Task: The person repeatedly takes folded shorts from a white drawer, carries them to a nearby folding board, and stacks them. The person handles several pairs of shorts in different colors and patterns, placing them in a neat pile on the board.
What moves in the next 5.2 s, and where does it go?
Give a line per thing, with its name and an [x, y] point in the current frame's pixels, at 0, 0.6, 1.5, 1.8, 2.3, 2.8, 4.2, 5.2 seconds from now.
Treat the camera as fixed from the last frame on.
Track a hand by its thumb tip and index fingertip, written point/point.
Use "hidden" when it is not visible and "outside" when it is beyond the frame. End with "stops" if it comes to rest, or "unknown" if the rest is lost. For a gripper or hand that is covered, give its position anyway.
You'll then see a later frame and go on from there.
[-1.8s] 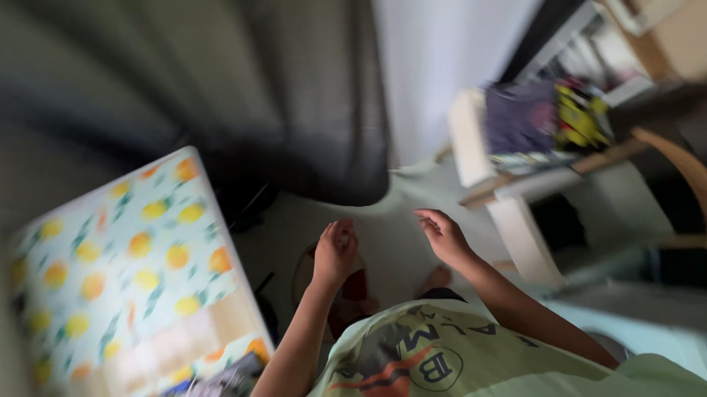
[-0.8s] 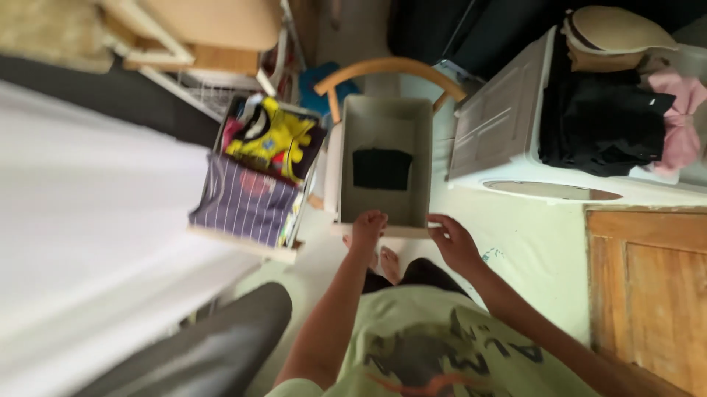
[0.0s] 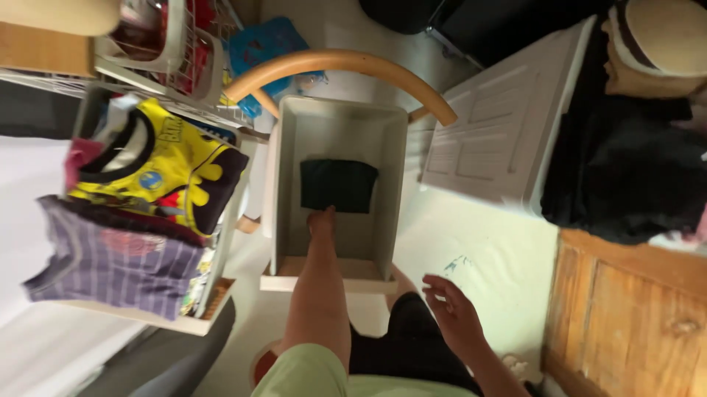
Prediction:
dark green shorts: [338, 185] [327, 202] outside outside outside outside outside outside
left hand: [328, 204]/[331, 213] [337, 211]/[331, 208] outside outside outside outside outside outside
right hand: [430, 299]/[427, 282] [454, 283]/[448, 266] outside/[240, 378] outside outside outside outside outside

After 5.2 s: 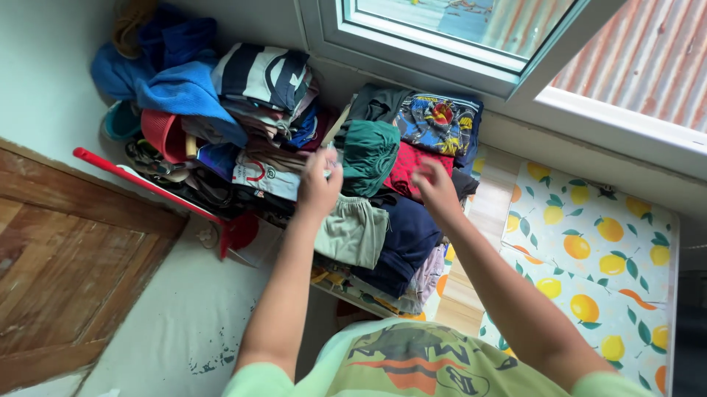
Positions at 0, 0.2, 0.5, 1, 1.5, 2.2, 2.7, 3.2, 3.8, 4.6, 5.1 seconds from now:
light gray-green shorts: [351, 229] [351, 229] [345, 229] [374, 242] [450, 382] outside outside outside outside outside outside
left hand: [339, 167]/[335, 155] [345, 219]/[344, 208] [357, 215]/[355, 196] [408, 295]/[412, 288] outside outside outside outside outside outside outside
right hand: [415, 177]/[420, 162] [426, 231]/[426, 218] [395, 242]/[391, 230] [428, 302]/[415, 278] [486, 389]/[476, 377] outside outside outside outside outside outside

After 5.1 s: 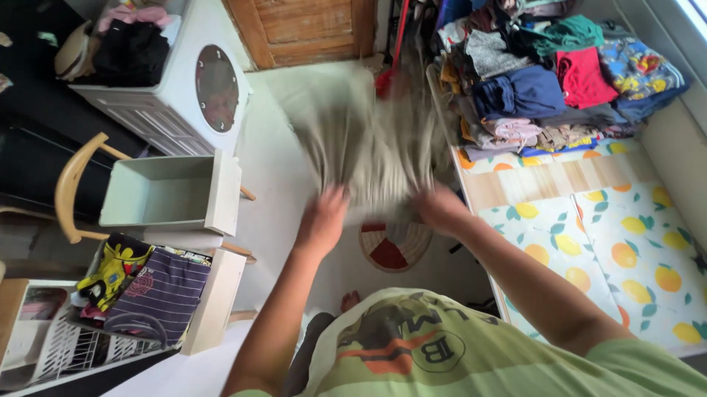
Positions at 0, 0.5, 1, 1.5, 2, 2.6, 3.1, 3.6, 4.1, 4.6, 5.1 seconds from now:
light gray-green shorts: [370, 149] [411, 151] [406, 283] [542, 285] [652, 378] [598, 282] [587, 265] [586, 261] [584, 259] [590, 253] [589, 248]
left hand: [339, 221]/[343, 215] [339, 177]/[344, 170] [383, 248]/[386, 249] [534, 230]/[546, 229] outside [610, 218]/[628, 216] [515, 227]/[531, 232] [515, 229]/[521, 228] [557, 220]/[556, 205] [551, 226]/[564, 213] [553, 231]/[557, 214]
right hand: [428, 206]/[417, 199] [463, 177]/[462, 169] [452, 284]/[448, 285] [560, 326]/[571, 314] outside [555, 263]/[574, 250] [522, 307]/[539, 303] [561, 323]/[563, 321] [616, 290]/[637, 295] [577, 257]/[602, 249] [595, 271]/[628, 271]

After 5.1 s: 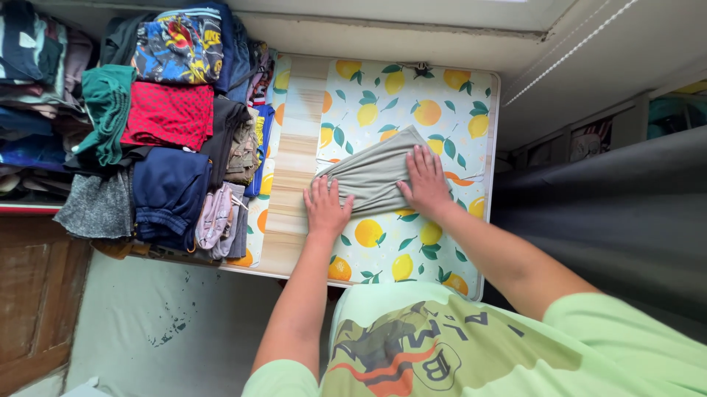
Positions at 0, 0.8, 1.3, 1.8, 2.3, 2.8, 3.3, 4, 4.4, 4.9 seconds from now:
light gray-green shorts: [376, 174] [381, 207] [378, 204] [379, 197] [379, 201] [379, 201] [338, 245] [218, 337] [157, 366] outside
left hand: [348, 198]/[332, 181] [366, 283]/[371, 262] [367, 204]/[366, 202] [373, 214]/[362, 190] [367, 225]/[353, 204] [359, 197]/[345, 199] [306, 251]/[302, 242] [188, 367]/[197, 359] outside/[147, 396] outside
right hand: [399, 184]/[408, 155] [402, 271]/[392, 257] [398, 196]/[395, 191] [385, 213]/[388, 186] [404, 220]/[407, 195] [397, 191]/[411, 183] [356, 227]/[356, 219] [219, 304]/[221, 297] [140, 335]/[149, 329] [64, 386]/[80, 375]

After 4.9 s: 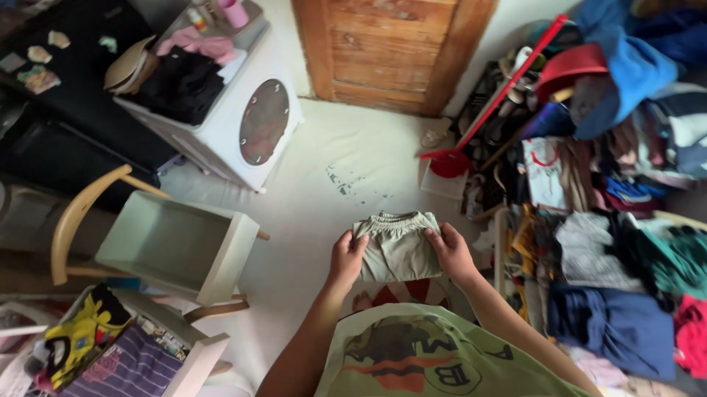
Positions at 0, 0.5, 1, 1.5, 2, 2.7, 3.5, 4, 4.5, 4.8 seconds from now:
light gray-green shorts: [398, 247] [355, 199] [293, 164] [237, 163] [189, 177] [173, 214] [157, 241] [157, 249] [157, 249] hidden
left hand: [367, 235]/[367, 237] [320, 194]/[320, 200] [266, 177]/[268, 179] [206, 178]/[211, 180] [169, 193]/[177, 197] [169, 226]/[180, 229] [171, 236]/[187, 250] [213, 215]/[220, 223] [319, 232]/[324, 238] [386, 233]/[391, 240]
right hand: [428, 232]/[426, 233] [375, 171]/[373, 175] [288, 124]/[289, 128] [219, 126]/[218, 128] [157, 143]/[155, 148] [126, 196]/[114, 198] [131, 218]/[108, 233] [183, 193]/[179, 206] [272, 248]/[281, 258] [349, 248]/[361, 254]

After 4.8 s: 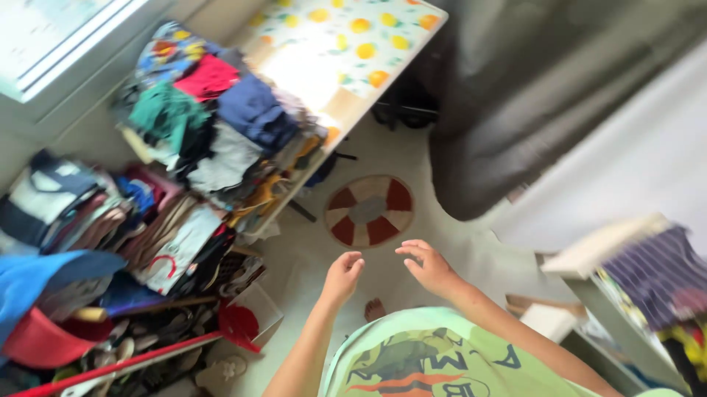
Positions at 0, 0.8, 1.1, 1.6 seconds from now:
left hand: [361, 262]/[359, 255] [280, 130]/[263, 118] [272, 127]/[262, 118] [274, 126]/[258, 122]
right hand: [407, 261]/[398, 251] [334, 128]/[326, 125] [288, 113]/[274, 102] [282, 90]/[274, 88]

